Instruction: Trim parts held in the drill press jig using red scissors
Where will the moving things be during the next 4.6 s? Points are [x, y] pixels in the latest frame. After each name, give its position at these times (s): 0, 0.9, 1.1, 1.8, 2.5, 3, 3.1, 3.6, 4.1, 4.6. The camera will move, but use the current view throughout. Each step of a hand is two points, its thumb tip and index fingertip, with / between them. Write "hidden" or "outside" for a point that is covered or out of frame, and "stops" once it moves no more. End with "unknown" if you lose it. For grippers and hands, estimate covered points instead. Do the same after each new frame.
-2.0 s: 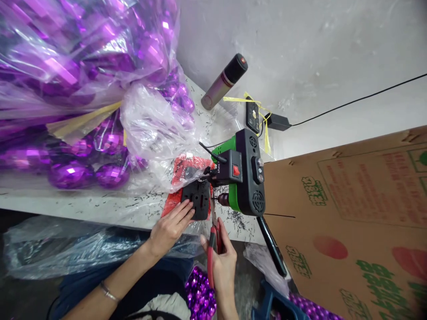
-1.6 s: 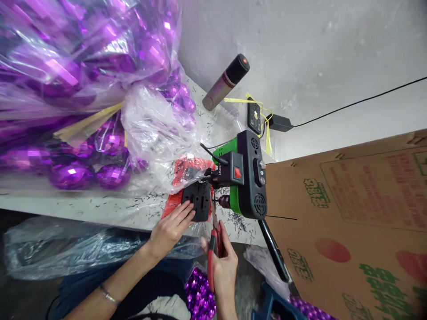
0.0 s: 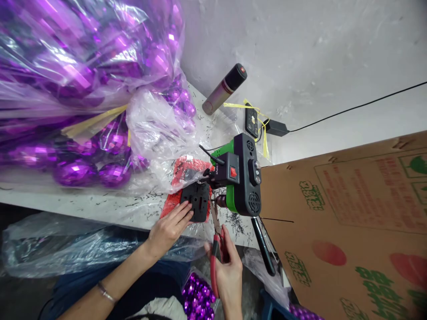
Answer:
red-handled scissors: [218, 238] [214, 234] [214, 233] [218, 238] [211, 230] [214, 234] [217, 239] [214, 232] stops
right hand: [208, 243]/[220, 226] [206, 239]/[220, 222] [205, 237]/[218, 220] [211, 244]/[224, 227] [207, 234]/[221, 218] [211, 239]/[224, 224] [211, 241]/[224, 225] [209, 240]/[222, 224] [208, 243]/[222, 225] [214, 243]/[221, 223]

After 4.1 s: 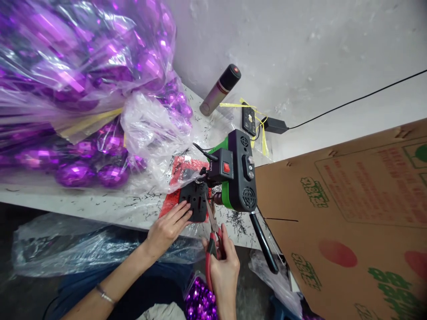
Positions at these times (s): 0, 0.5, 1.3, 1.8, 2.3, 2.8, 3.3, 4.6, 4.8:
left hand: [189, 221]/[194, 211] [188, 223]/[194, 215] [204, 201]/[210, 200] [203, 201]/[209, 200] [202, 200]/[209, 199] [203, 199]/[208, 198] [208, 199]/[208, 199] [207, 203]/[209, 200] [207, 203]/[210, 200]

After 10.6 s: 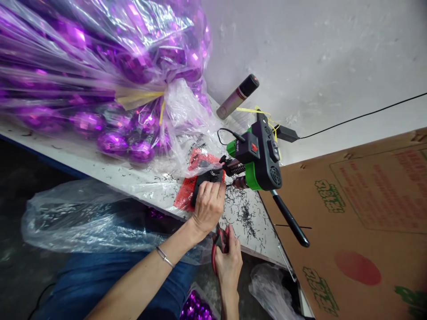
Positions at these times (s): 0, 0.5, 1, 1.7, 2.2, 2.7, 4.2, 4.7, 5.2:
red-handled scissors: [220, 236] [219, 235] [219, 232] [220, 233] [237, 234] [230, 218] [237, 209] [234, 206] [236, 205]
left hand: [222, 192]/[225, 184] [221, 188]/[225, 186] [222, 188]/[226, 187] [223, 186]/[224, 191] [210, 198]/[210, 200] [211, 211]/[211, 202] stops
right hand: [220, 243]/[229, 225] [220, 242]/[229, 224] [219, 241]/[229, 224] [218, 240]/[228, 225] [225, 238]/[241, 223] [226, 224]/[239, 207] [235, 215]/[238, 192] [236, 216]/[236, 191] [239, 213]/[239, 190]

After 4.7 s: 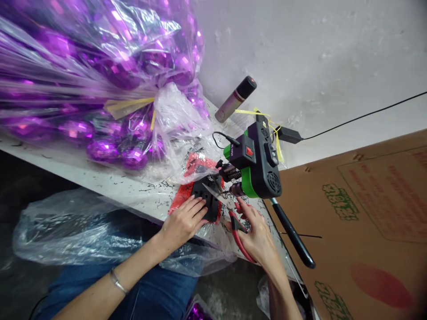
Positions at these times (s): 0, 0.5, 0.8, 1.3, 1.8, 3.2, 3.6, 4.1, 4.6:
right hand: [235, 225]/[235, 197] [238, 222]/[238, 196] [237, 222]/[238, 197] [236, 222]/[238, 196] [235, 222]/[239, 196] [229, 222]/[236, 197] [231, 226]/[238, 200] [239, 230]/[237, 205] [239, 233]/[236, 204]

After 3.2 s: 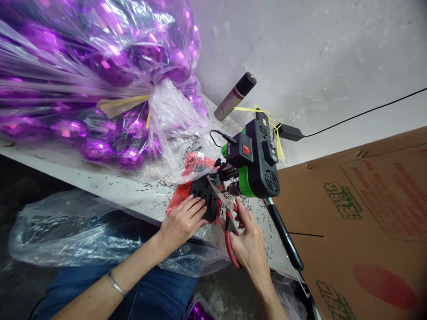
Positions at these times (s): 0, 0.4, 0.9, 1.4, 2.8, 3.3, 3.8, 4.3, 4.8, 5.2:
red-handled scissors: [230, 215] [231, 217] [235, 218] [236, 221] [237, 220] [235, 216] [221, 214] [236, 220] [233, 221] [233, 223]
right hand: [229, 222]/[236, 196] [231, 226]/[238, 199] [239, 230]/[237, 205] [239, 233]/[236, 203] [238, 226]/[237, 202] [241, 227]/[234, 199] [234, 228]/[225, 199] [235, 225]/[237, 202] [228, 227]/[232, 206] [224, 229]/[231, 209]

